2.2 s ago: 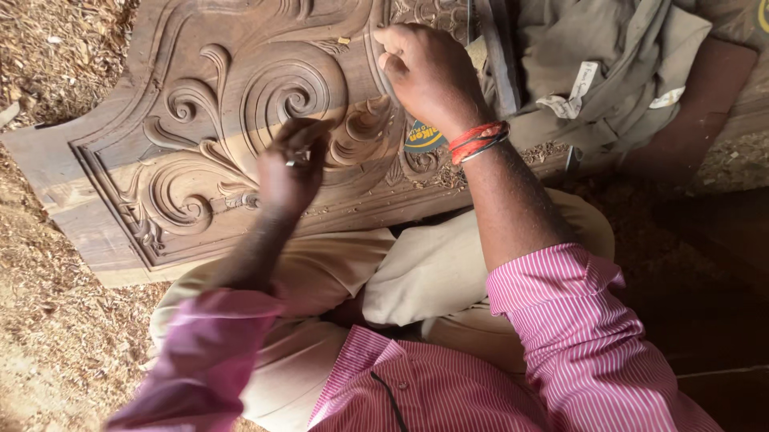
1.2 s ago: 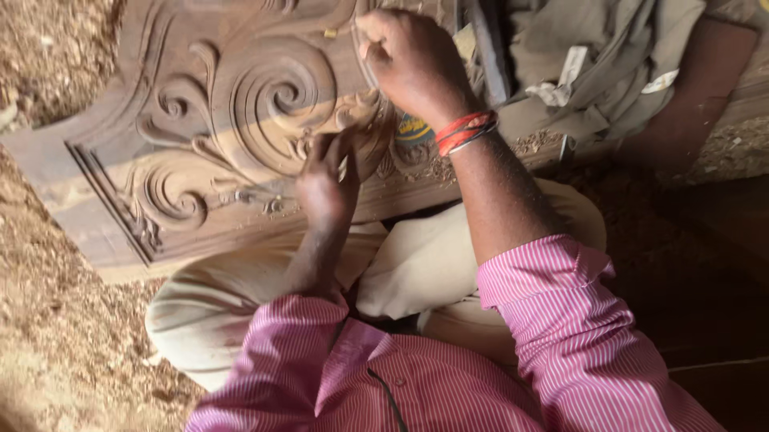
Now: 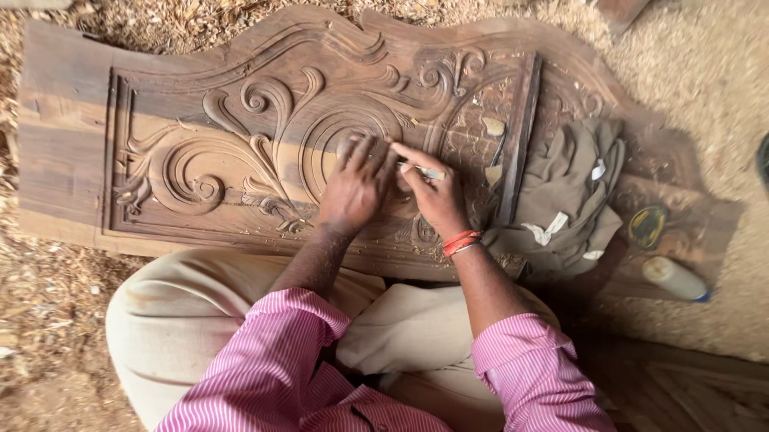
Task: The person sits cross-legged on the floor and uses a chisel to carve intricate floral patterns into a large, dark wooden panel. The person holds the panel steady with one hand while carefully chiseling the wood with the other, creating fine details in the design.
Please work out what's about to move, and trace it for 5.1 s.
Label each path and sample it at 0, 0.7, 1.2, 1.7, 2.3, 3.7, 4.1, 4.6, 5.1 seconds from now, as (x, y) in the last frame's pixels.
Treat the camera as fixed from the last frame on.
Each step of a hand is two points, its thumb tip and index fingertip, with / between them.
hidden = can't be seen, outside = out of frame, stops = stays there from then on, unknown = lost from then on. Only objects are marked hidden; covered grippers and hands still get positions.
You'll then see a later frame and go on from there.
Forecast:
flat steel chisel: (423, 172) (369, 75) (377, 79) (402, 72) (414, 62) (433, 44) (432, 39) (434, 59) (456, 81)
left hand: (374, 171)/(384, 143) (349, 129)/(315, 95) stops
right hand: (405, 166)/(398, 145) (351, 73)/(348, 66) (360, 74)/(355, 70) (382, 69)/(377, 62) (396, 64)/(390, 54) (409, 48)/(402, 45) (412, 41)/(408, 38) (419, 60)/(417, 51) (433, 71)/(430, 62)

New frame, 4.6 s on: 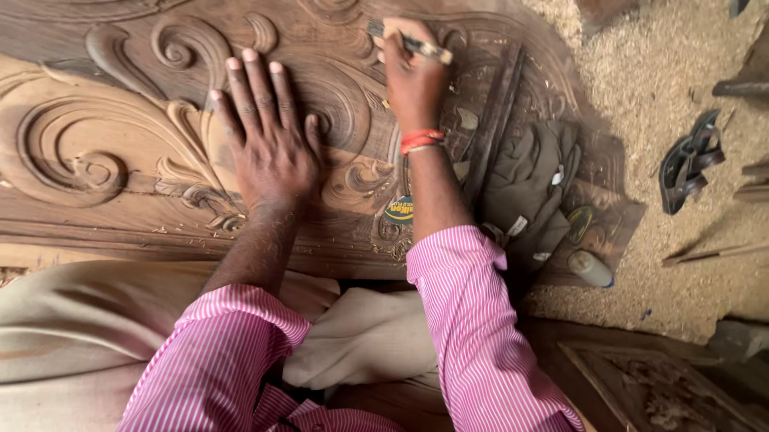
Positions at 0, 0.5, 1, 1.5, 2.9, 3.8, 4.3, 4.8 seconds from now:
flat steel chisel: (411, 43) (431, 74) (434, 77) (445, 79) (454, 74) (426, 68) (433, 62) (421, 48)
right hand: (394, 40)/(394, 30) (408, 57)/(407, 46) (413, 69)/(411, 59) (429, 75)/(427, 65) (434, 70)/(430, 60) (408, 64)/(404, 55) (413, 57)/(411, 46) (405, 45)/(404, 33)

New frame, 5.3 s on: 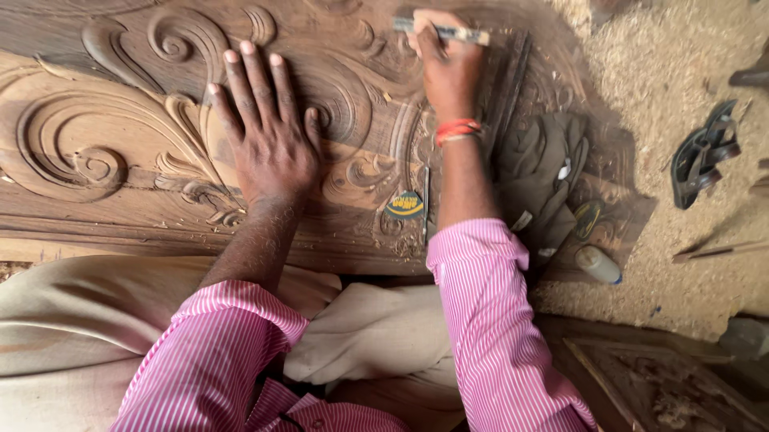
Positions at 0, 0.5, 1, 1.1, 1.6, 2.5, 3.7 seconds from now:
flat steel chisel: (442, 31) (434, 30) (328, 40) (327, 39) (346, 38) (386, 32) hidden
right hand: (419, 25)/(417, 15) (410, 22)/(404, 16) (304, 37)/(301, 24) (305, 37)/(301, 24) (322, 32)/(319, 23) (359, 21)/(357, 12) outside/(282, 13)

